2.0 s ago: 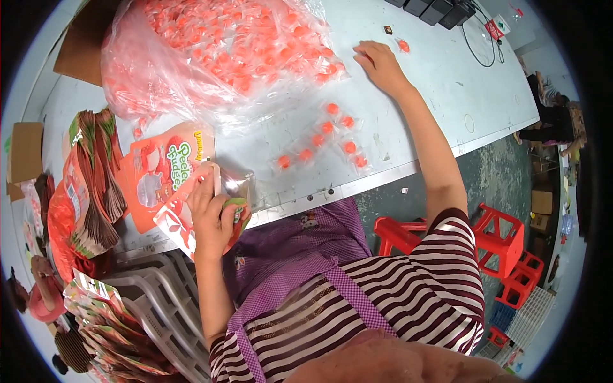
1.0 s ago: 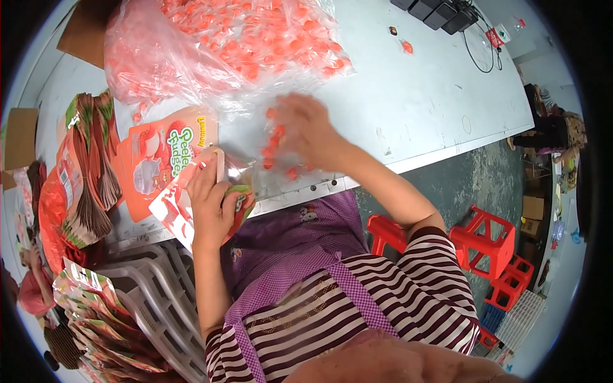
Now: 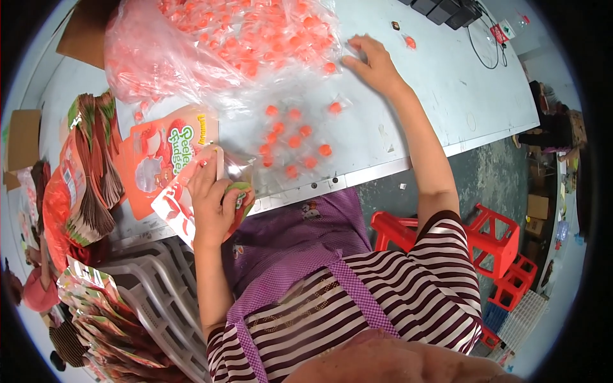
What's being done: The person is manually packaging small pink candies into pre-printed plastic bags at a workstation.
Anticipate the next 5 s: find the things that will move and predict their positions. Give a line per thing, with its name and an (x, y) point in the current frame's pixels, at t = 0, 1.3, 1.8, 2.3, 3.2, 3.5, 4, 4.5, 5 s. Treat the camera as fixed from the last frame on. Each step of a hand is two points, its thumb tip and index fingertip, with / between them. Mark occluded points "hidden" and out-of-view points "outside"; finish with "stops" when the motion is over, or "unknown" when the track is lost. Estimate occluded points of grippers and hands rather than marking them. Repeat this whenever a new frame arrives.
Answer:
right hand: (348, 60)/(351, 43) (310, 53)/(309, 40) (346, 44)/(348, 37) (362, 79)/(364, 67) (354, 80)/(353, 74) (326, 127)/(314, 98) (314, 170)/(295, 115) (305, 161)/(289, 113) (306, 159)/(286, 115)

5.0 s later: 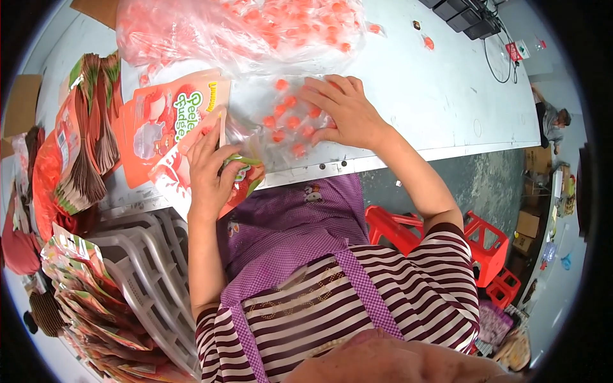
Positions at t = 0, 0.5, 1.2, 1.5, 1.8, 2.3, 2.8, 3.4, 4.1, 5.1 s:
printed pink candy pouch: (203, 165) (204, 166) (209, 167) (211, 165) (214, 160) (217, 155) (217, 156) (216, 161) (216, 158) (222, 160)
handful of wrapped pink candies: (303, 113) (315, 113) (350, 89) (308, 100) (256, 117) (257, 118) (258, 120) (253, 129) (250, 119) hidden
small bunch of wrapped pink candies: hidden hidden (282, 120) (282, 120) hidden hidden hidden hidden (260, 107) (275, 110)
left hand: (239, 163)/(234, 150) (239, 164)/(234, 151) (238, 156)/(236, 144) (246, 153)/(242, 144) (248, 148)/(245, 141) (250, 145)/(250, 139) (250, 146)/(248, 141) (253, 150)/(253, 146) (252, 146)/(254, 140) (243, 140)/(243, 135)
right hand: (316, 142)/(301, 94) (320, 138)/(314, 111) (342, 85)/(346, 89) (305, 76)/(306, 83) (249, 112)/(257, 116) (246, 95)/(250, 100) (247, 101)/(251, 101) (236, 109)/(234, 103) (263, 62)/(247, 89) (260, 139)/(249, 127)

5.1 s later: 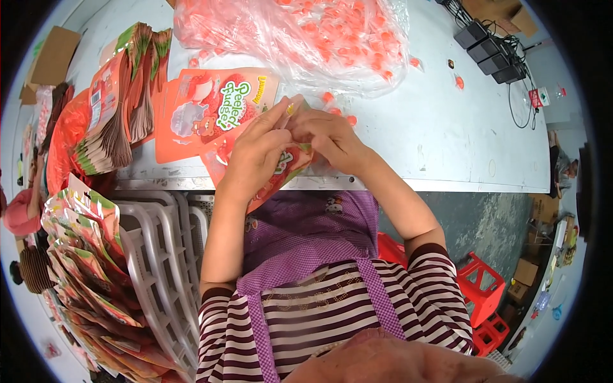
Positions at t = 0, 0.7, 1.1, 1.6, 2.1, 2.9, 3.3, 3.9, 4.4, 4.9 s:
printed pink candy pouch: (261, 155) (267, 182) (250, 167) (250, 160) (255, 134) (260, 134) (256, 134) (282, 200) (280, 188) (217, 166)
small bunch of wrapped pink candies: (335, 109) (335, 109) (312, 141) (311, 131) (333, 120) (314, 112) (313, 130) hidden hidden hidden
left hand: (284, 141)/(285, 136) (272, 170)/(273, 167) (249, 166)/(246, 164) (250, 167)/(255, 148) (288, 158)/(286, 144) (306, 156)/(301, 145) (299, 154)/(290, 149) (297, 174)/(291, 167) (280, 213)/(273, 200) (197, 176)/(199, 158)
right hand: (301, 143)/(292, 129) (290, 196)/(287, 170) (309, 173)/(296, 122) (307, 148)/(304, 134) (319, 121)/(327, 121) (317, 106)/(310, 103) (321, 134)/(310, 112) (327, 167)/(295, 167) (346, 214)/(329, 149) (306, 148)/(301, 131)

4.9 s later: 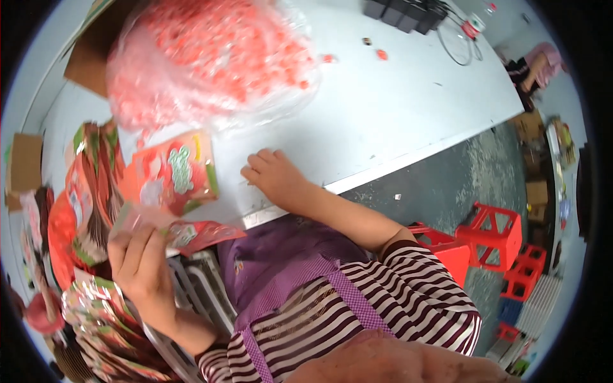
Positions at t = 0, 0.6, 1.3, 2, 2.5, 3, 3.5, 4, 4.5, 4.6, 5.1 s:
printed pink candy pouch: (172, 232) (204, 200) (247, 198) (278, 258) (271, 234) (237, 243) (246, 257) (239, 275) (237, 292) (231, 287) (237, 320)
left hand: (161, 244)/(155, 231) (203, 228)/(201, 219) (238, 232)/(246, 222) (268, 285)/(267, 274) (270, 263)/(256, 226) (226, 266)/(230, 253) (227, 265)/(220, 255) (236, 281)/(226, 276) (235, 305)/(226, 299) (227, 314)/(219, 307) (240, 348)/(226, 321)
right hand: (257, 182)/(246, 170) (266, 165)/(257, 151) (283, 260)/(269, 240) (303, 265)/(282, 267) (294, 244)/(278, 240) (270, 244)/(260, 220) (269, 230)/(271, 226) (258, 256)/(250, 254) (248, 275)/(245, 271) (250, 261)/(249, 256) (245, 263)/(237, 262)

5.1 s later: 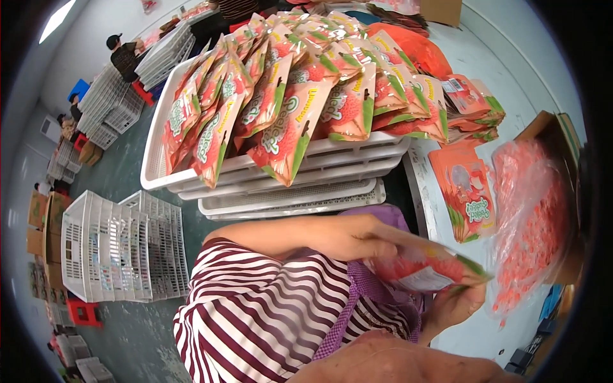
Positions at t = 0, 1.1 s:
printed pink candy pouch: (426, 262) (177, 115)
left hand: (386, 252)/(410, 245) (157, 91)/(175, 91)
right hand: (470, 282)/(456, 270) (484, 210)/(479, 198)

